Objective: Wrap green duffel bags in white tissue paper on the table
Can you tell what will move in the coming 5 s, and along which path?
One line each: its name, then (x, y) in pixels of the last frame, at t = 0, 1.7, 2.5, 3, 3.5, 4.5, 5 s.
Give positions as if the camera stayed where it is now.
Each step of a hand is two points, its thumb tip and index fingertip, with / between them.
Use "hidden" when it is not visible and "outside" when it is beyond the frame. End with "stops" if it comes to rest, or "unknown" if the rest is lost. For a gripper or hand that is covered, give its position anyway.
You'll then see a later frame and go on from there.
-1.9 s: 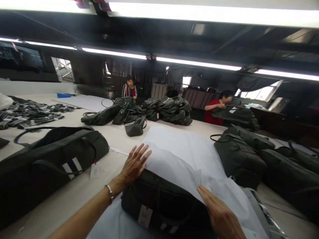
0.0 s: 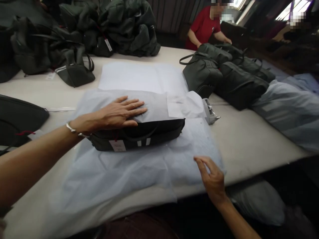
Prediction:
white tissue paper sheet: (142, 149) (125, 194) (131, 131) (115, 129) (104, 117) (139, 114) (137, 114)
right hand: (198, 162)/(194, 159) (211, 235)/(196, 218) (154, 70)/(151, 77) (153, 89)/(153, 92) (152, 90)/(153, 89) (205, 120)/(207, 115) (199, 110)/(195, 112)

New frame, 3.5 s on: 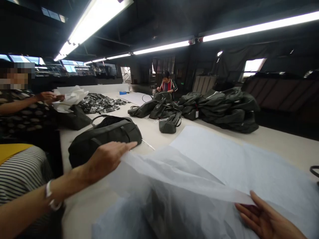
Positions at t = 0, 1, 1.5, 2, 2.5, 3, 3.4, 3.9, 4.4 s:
white tissue paper sheet: (174, 193) (208, 216) (205, 214) (206, 205) (204, 198) (206, 200) (206, 206) (197, 190) (204, 197)
left hand: (125, 152)/(138, 144) (260, 204)/(250, 202) (280, 196)/(252, 196) (274, 203)/(256, 197) (257, 192)/(256, 193) (266, 195)/(257, 193) (269, 192)/(266, 189) outside/(268, 217) outside/(267, 232)

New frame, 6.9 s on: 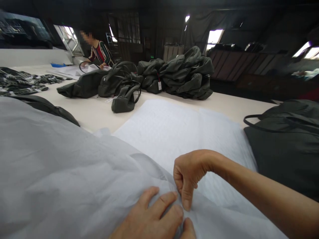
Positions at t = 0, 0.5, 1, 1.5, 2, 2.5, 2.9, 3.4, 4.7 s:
white tissue paper sheet: (100, 186) (88, 181) hidden outside (76, 167) (48, 179) (39, 182) (67, 191) outside
left hand: (181, 226)/(189, 224) (190, 223)/(181, 209) unknown

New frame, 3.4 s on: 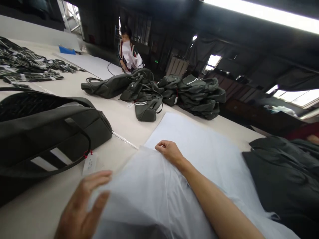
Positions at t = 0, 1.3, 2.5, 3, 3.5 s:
white tissue paper sheet: (150, 199) outside hidden outside outside
left hand: (113, 191)/(114, 179) (186, 191)/(184, 178) unknown
right hand: (156, 147)/(156, 150) (222, 204)/(212, 177) outside unknown

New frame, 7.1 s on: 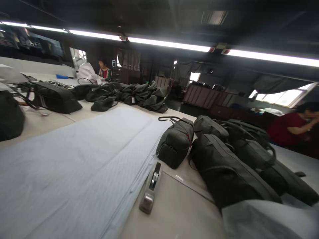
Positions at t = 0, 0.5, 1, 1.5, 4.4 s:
white tissue paper sheet: (85, 169) (85, 169) (69, 158) (54, 157) (92, 133)

